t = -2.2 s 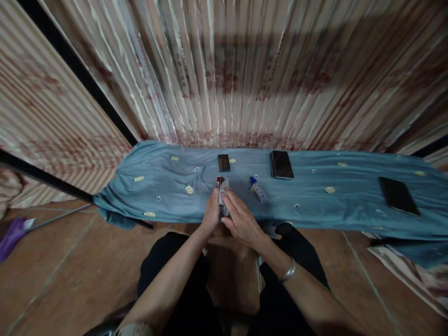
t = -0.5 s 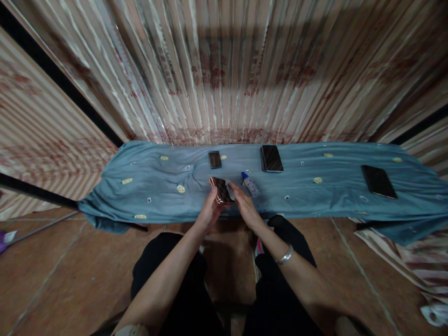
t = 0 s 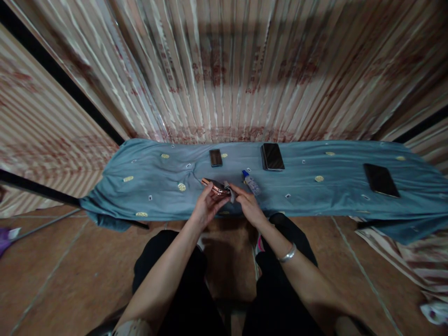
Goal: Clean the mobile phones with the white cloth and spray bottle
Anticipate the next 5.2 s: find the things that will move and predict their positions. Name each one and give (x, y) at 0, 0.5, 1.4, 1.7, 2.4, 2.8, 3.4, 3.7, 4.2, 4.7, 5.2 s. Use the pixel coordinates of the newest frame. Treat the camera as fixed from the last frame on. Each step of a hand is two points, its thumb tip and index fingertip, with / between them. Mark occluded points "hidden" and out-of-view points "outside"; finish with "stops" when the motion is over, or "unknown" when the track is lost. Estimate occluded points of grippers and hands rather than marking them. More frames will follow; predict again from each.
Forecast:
rose-gold and black flip phone: (216, 188) (215, 187) (215, 187) (217, 188) (222, 188) (225, 191) (228, 194) (231, 196) (233, 194) (224, 196) (225, 198)
small white cloth: (230, 192) (230, 196) (230, 197) (228, 198) (229, 198) (232, 198) (238, 193) (243, 191) (247, 189) (238, 193) (231, 190)
left hand: (212, 181)/(220, 187) (212, 182)/(220, 189) (213, 182)/(221, 189) (219, 182)/(223, 190) (223, 186)/(219, 184) (229, 192)/(226, 185) (240, 210)/(228, 185) (231, 194)/(228, 187) (226, 191)/(226, 193) (215, 188)/(225, 188) (213, 188)/(228, 190)
right hand: (234, 196)/(225, 184) (232, 195)/(225, 187) (231, 194)/(224, 188) (230, 196)/(222, 189) (228, 199)/(223, 190) (229, 195)/(226, 189) (236, 189)/(231, 185) (240, 184)/(235, 182) (243, 182)/(237, 185) (234, 187)/(230, 187) (233, 190)/(228, 186)

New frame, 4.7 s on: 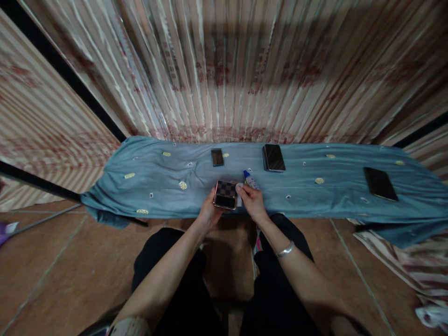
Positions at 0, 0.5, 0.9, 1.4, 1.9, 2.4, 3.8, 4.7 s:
small white cloth: (239, 192) (233, 190) (232, 191) (223, 188) (225, 189) (229, 192) (219, 194) (224, 185)
right hand: (236, 186)/(231, 187) (235, 189)/(229, 186) (233, 190)/(227, 185) (228, 196)/(219, 189) (231, 193)/(222, 190) (234, 195)/(226, 192) (218, 202)/(216, 183) (222, 191)/(223, 174)

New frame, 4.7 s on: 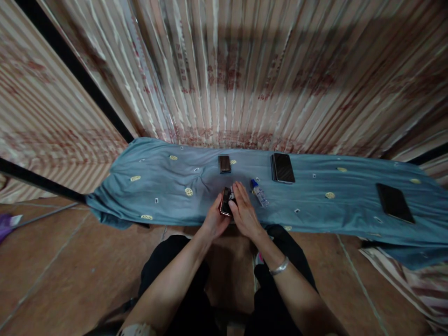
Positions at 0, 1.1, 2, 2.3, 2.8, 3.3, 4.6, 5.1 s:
rose-gold and black flip phone: (226, 201) (231, 198) (232, 205) (243, 206) (256, 216) (226, 200) (225, 202) (231, 192)
small white cloth: (232, 195) (239, 193) (253, 205) (258, 209) (259, 196) (260, 184) (223, 177) (226, 167)
left hand: (222, 194)/(231, 192) (223, 190)/(230, 190) (222, 192)/(233, 189) (231, 201)/(241, 199) (248, 212)/(261, 213) (219, 194)/(231, 194) (216, 187)/(229, 183) (223, 183)/(230, 178)
right hand: (230, 202)/(231, 184) (228, 214)/(236, 184) (241, 203)/(236, 193) (264, 191)/(253, 195) (269, 185)/(264, 197) (266, 180)/(265, 179) (222, 185)/(223, 165) (225, 182)/(227, 159)

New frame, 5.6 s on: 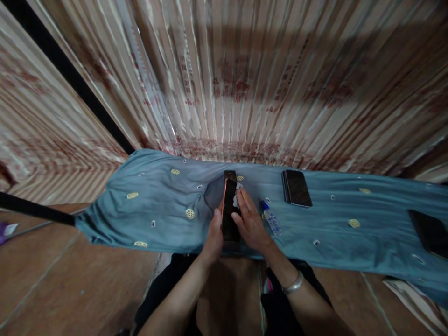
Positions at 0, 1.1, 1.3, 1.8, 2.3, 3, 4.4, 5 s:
rose-gold and black flip phone: (231, 210) (241, 215) (240, 215) (234, 220) (235, 223) (238, 213) (221, 201) (216, 199)
small white cloth: (237, 196) (246, 198) (246, 198) (242, 195) (241, 199) (248, 196) (224, 215) (230, 215)
left hand: (218, 206)/(232, 199) (236, 213)/(243, 207) (236, 213)/(243, 205) (228, 210)/(236, 204) (226, 209)/(238, 203) (227, 207)/(241, 200) (204, 202)/(223, 195) (201, 198)/(217, 192)
right hand: (232, 214)/(238, 190) (242, 207)/(249, 185) (242, 207)/(249, 185) (231, 220)/(236, 194) (230, 220)/(233, 195) (246, 206)/(251, 187) (210, 262)/(213, 223) (214, 254)/(221, 222)

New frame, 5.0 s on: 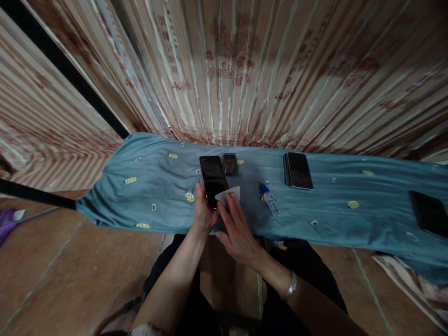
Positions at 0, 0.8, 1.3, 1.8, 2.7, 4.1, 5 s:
rose-gold and black flip phone: (215, 182) (227, 188) (237, 197) (243, 205) (238, 201) (233, 196) (241, 210)
small white cloth: (229, 197) (235, 193) (248, 184) (252, 185) (239, 188) (226, 206) (247, 182)
left hand: (200, 182)/(216, 175) (215, 188)/(229, 185) (226, 193)/(239, 190) (235, 195)/(249, 196) (219, 193)/(241, 193) (209, 191)/(237, 191) (225, 196)/(246, 196)
right hand: (214, 234)/(220, 204) (230, 213)/(237, 187) (245, 198)/(250, 177) (256, 189)/(251, 175) (233, 214)/(226, 198) (228, 227)/(217, 222) (241, 201)/(235, 188)

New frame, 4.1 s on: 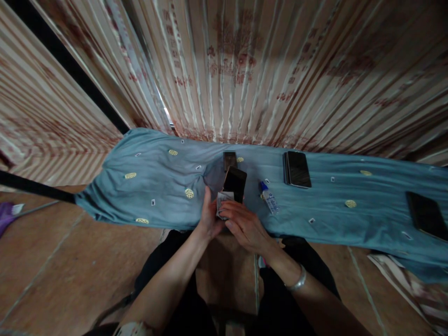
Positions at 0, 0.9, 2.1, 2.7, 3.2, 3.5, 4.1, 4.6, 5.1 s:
rose-gold and black flip phone: (232, 193) (240, 207) (235, 200) (231, 197) (225, 190) (220, 185) (220, 186) (223, 189) (230, 195)
small white cloth: (225, 202) (246, 179) (248, 182) (244, 184) (233, 194) (228, 202) (222, 207) (216, 206) (226, 196)
left hand: (208, 187)/(236, 188) (224, 193)/(245, 193) (219, 192)/(237, 190) (217, 188)/(234, 186) (209, 184)/(229, 179) (203, 181)/(223, 177) (200, 182)/(224, 178) (205, 186)/(227, 179) (216, 189)/(233, 185)
right hand: (226, 222)/(215, 217) (240, 198)/(234, 185) (249, 189)/(244, 182) (244, 193)/(239, 185) (235, 205)/(229, 196) (230, 214)/(225, 205) (230, 218)/(215, 209) (225, 220)/(210, 209) (232, 208)/(220, 197)

